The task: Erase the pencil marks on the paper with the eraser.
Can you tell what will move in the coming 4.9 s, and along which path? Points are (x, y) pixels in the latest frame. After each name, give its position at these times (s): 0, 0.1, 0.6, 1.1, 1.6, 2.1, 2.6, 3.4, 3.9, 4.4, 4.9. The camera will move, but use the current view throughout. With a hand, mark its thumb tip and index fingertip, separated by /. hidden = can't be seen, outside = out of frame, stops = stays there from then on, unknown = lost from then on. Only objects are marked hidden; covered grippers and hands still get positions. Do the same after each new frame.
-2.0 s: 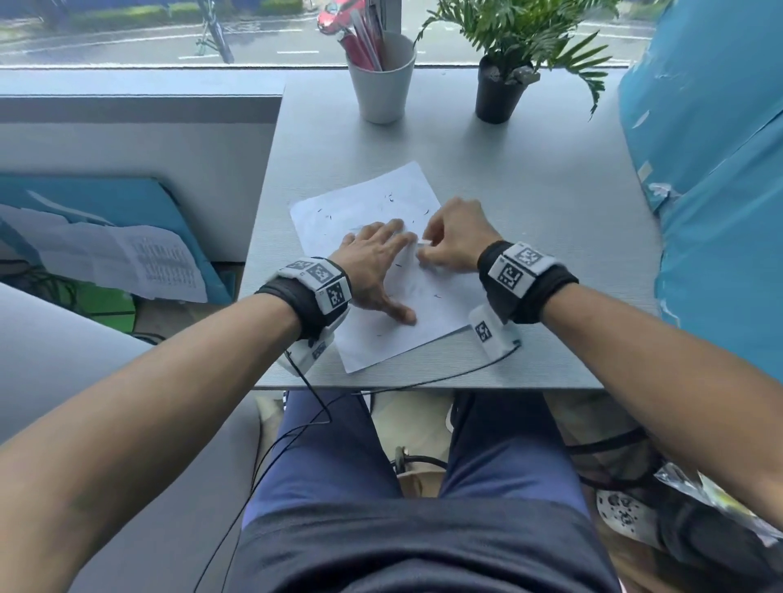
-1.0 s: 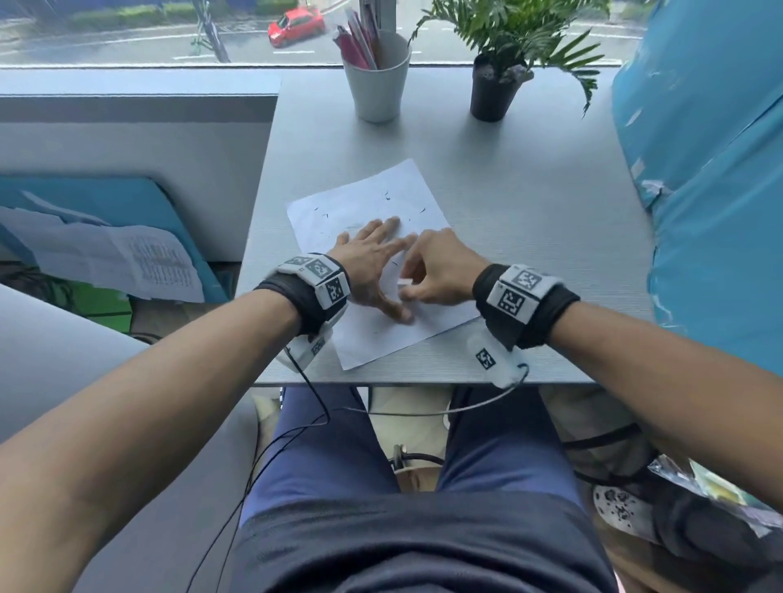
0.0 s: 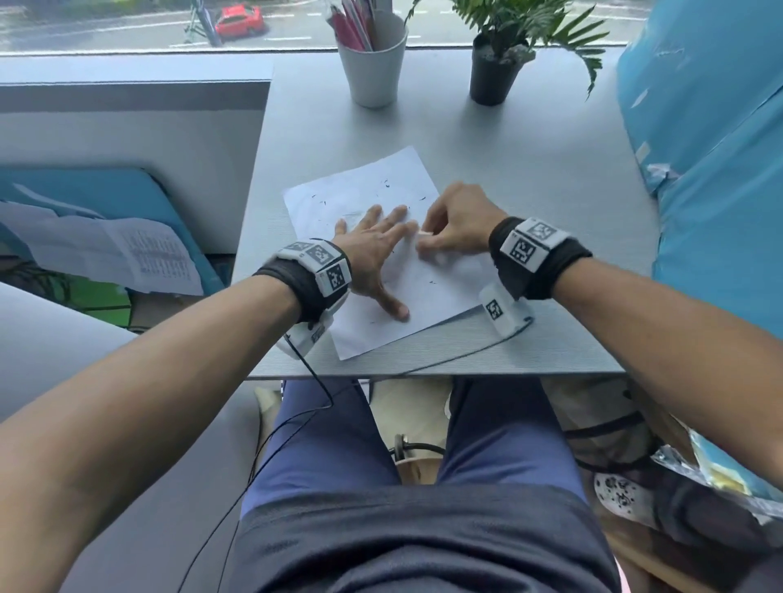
small white eraser: (425, 234) (410, 260) (426, 231) (414, 260) (410, 278) (421, 249) (429, 239) (424, 259) (445, 217) (436, 232) (440, 276)
left hand: (408, 321)/(413, 223) (404, 323)/(413, 223) (398, 325)/(418, 227) (392, 327)/(419, 228) (384, 327)/(419, 229) (379, 327)/(422, 233) (370, 324)/(423, 235) (356, 321)/(428, 227) (356, 320)/(427, 225) (360, 319)/(429, 228) (394, 315)/(415, 213)
right hand: (419, 245)/(428, 246) (410, 271)/(419, 271) (420, 243)/(429, 242) (416, 272)/(421, 276) (414, 286)/(422, 287) (418, 264)/(424, 260) (424, 250)/(427, 250) (424, 269)/(428, 270) (441, 230)/(449, 226) (431, 245)/(436, 241) (437, 286)/(438, 279)

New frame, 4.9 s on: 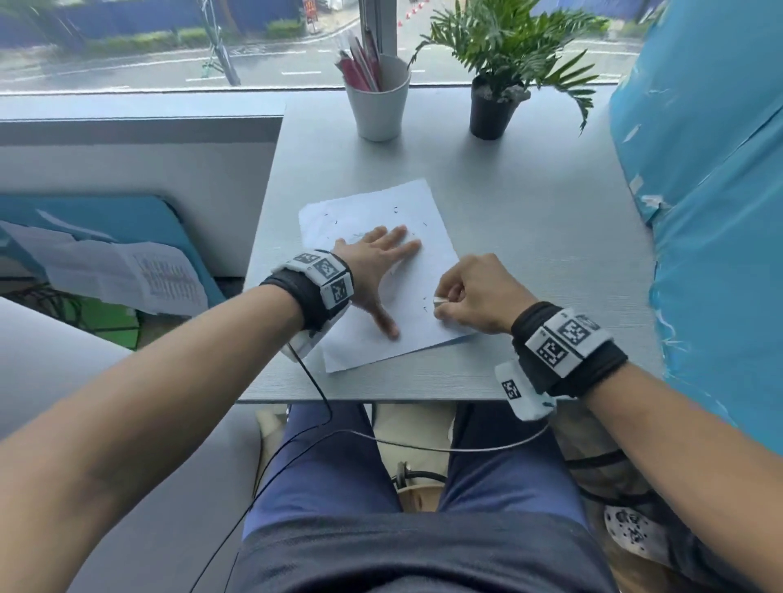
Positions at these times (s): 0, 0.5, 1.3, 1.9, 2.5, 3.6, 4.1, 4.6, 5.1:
white sheet of paper: (382, 271) (386, 290) stops
small white eraser: (440, 301) (442, 243) (430, 245) (428, 270) (422, 292) (431, 287) (438, 273) (450, 259) (445, 279)
left hand: (396, 339)/(417, 240) (404, 338)/(415, 250) (411, 340)/(417, 245) (410, 346)/(426, 253) (412, 350)/(426, 251) (418, 349)/(429, 246) stops
right hand: (438, 311)/(438, 304) (445, 251)/(444, 254) (422, 255)/(428, 257) (422, 282)/(429, 280) (423, 299)/(428, 298) (432, 295)/(439, 293) (432, 287)/(439, 282) (443, 267)/(452, 267) (441, 290)/(448, 286)

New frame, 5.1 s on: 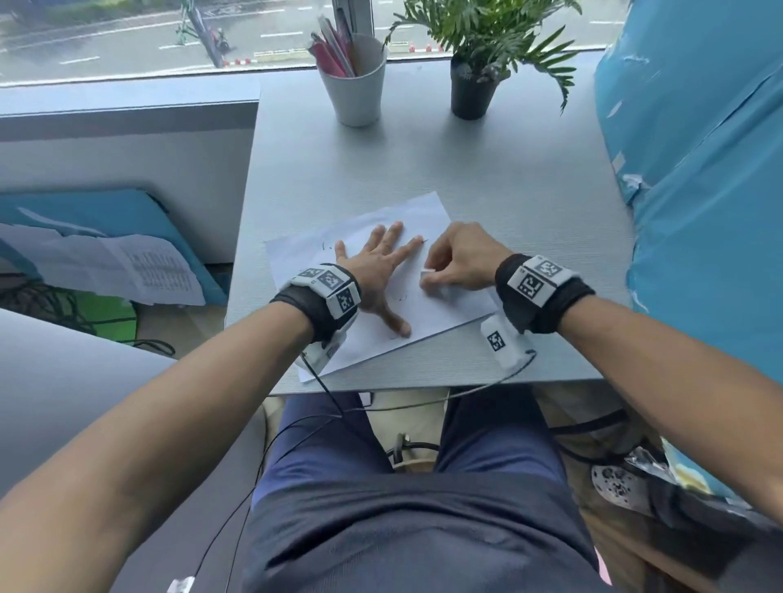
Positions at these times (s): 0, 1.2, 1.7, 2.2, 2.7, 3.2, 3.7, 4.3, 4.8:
white sheet of paper: (373, 284) (363, 280) (362, 280) (376, 287) (388, 283) stops
small white eraser: (427, 271) (462, 290) (461, 291) (440, 259) (427, 259) (414, 274) (425, 249) (423, 247) (415, 263)
left hand: (408, 339)/(418, 237) (409, 272)/(398, 218) (387, 258)/(368, 205) (419, 323)/(415, 244) (399, 326)/(413, 239) (402, 326)/(412, 238) (407, 321)/(412, 234) stops
right hand: (424, 283)/(430, 278) (466, 295)/(465, 294) (465, 295)/(466, 293) (435, 267)/(436, 261) (421, 267)/(428, 266) (409, 282)/(417, 277) (419, 257)/(426, 254) (418, 256)/(426, 253) (412, 274)/(421, 270)

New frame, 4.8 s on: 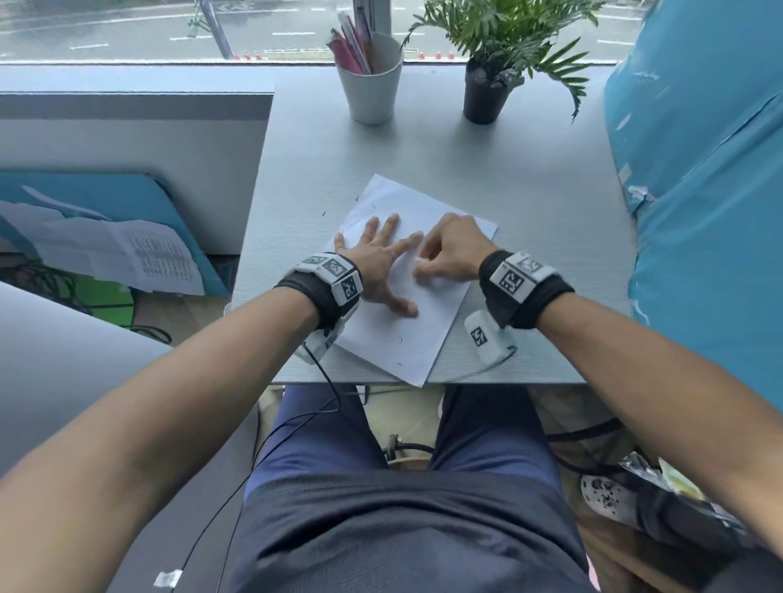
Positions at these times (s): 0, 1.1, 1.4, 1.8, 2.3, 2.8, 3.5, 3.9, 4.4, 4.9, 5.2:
small white eraser: (421, 260) (424, 249) (405, 274) (414, 259) (439, 228) (447, 237) (420, 235) (418, 237) (399, 285) (429, 242) (428, 250)
left hand: (416, 317)/(418, 232) (418, 323)/(416, 232) (419, 323)/(416, 230) (420, 322)/(413, 229) (426, 319)/(411, 228) (399, 315)/(388, 244) (397, 325)/(412, 231) (399, 324)/(412, 229) (398, 326)/(412, 227) stops
right hand: (418, 271)/(427, 267) (422, 256)/(426, 255) (406, 279)/(409, 281) (413, 267)/(418, 267) (432, 235)/(441, 234) (444, 249)/(445, 243) (413, 242)/(419, 240) (411, 244)/(416, 243) (399, 293)/(405, 292) (422, 252)/(428, 247) (421, 255)/(428, 254)

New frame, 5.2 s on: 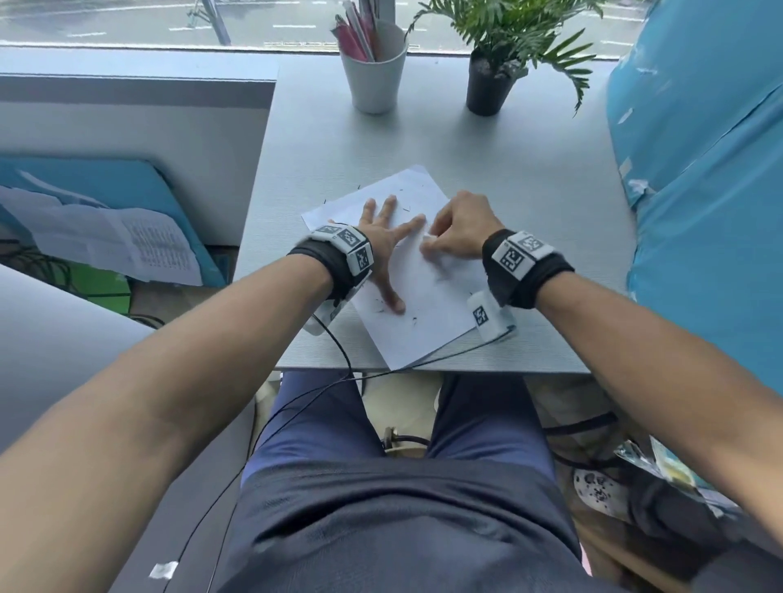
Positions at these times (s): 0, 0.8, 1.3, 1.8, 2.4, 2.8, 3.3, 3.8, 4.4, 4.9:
small white eraser: (429, 238) (411, 280) (428, 233) (447, 242) (430, 252) (437, 230) (421, 275) (436, 230) (441, 234) (434, 274)
left hand: (399, 316)/(419, 216) (400, 318)/(418, 215) (399, 318)/(419, 216) (405, 304)/(423, 224) (417, 322)/(429, 227) (416, 324)/(430, 231) stops
right hand: (422, 244)/(429, 243) (408, 288)/(418, 285) (420, 242)/(427, 238) (441, 249)/(448, 245) (428, 263)/(432, 264) (433, 240)/(441, 240) (422, 290)/(426, 288) (433, 240)/(442, 239) (438, 245)/(443, 241) (433, 287)/(435, 281)

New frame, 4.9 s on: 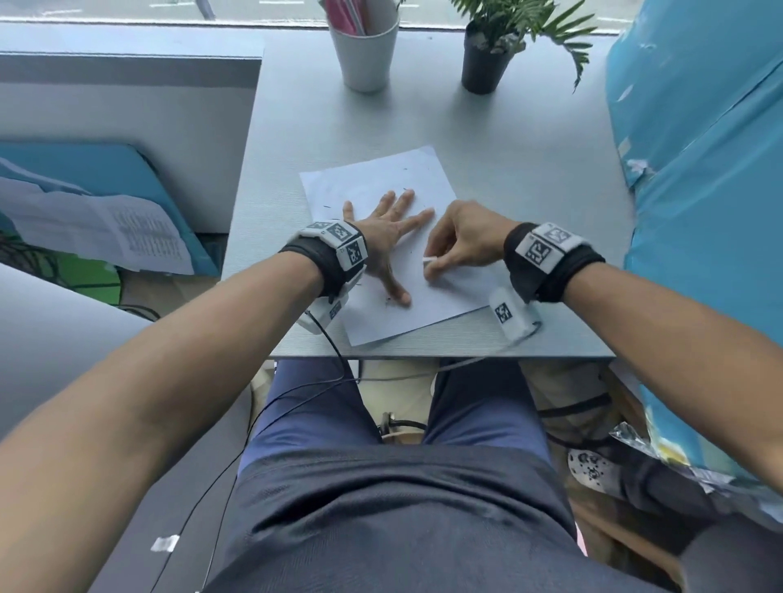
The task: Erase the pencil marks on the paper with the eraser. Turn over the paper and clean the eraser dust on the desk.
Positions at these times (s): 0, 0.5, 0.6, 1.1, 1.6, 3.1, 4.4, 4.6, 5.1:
white sheet of paper: (396, 243) (396, 243) (396, 243) (396, 243) (396, 243) (331, 187) (318, 149) (326, 113) (415, 121)
small white eraser: (429, 259) (435, 237) (433, 259) (446, 211) (467, 242) (409, 193) (448, 125) (453, 125) (500, 149)
left hand: (406, 309)/(427, 210) (408, 309)/(428, 209) (407, 309)/(429, 209) (405, 310)/(429, 208) (402, 246)/(388, 183) (251, 209)/(239, 208) (214, 141)/(226, 177) (253, 145)/(251, 171) (389, 174)/(381, 180)
right hand: (429, 272)/(430, 266) (432, 252)/(436, 245) (432, 275)/(435, 269) (439, 225)/(442, 217) (464, 247)/(462, 240) (399, 202)/(413, 193) (424, 124)/(430, 127) (438, 124)/(445, 123) (476, 151)/(488, 152)

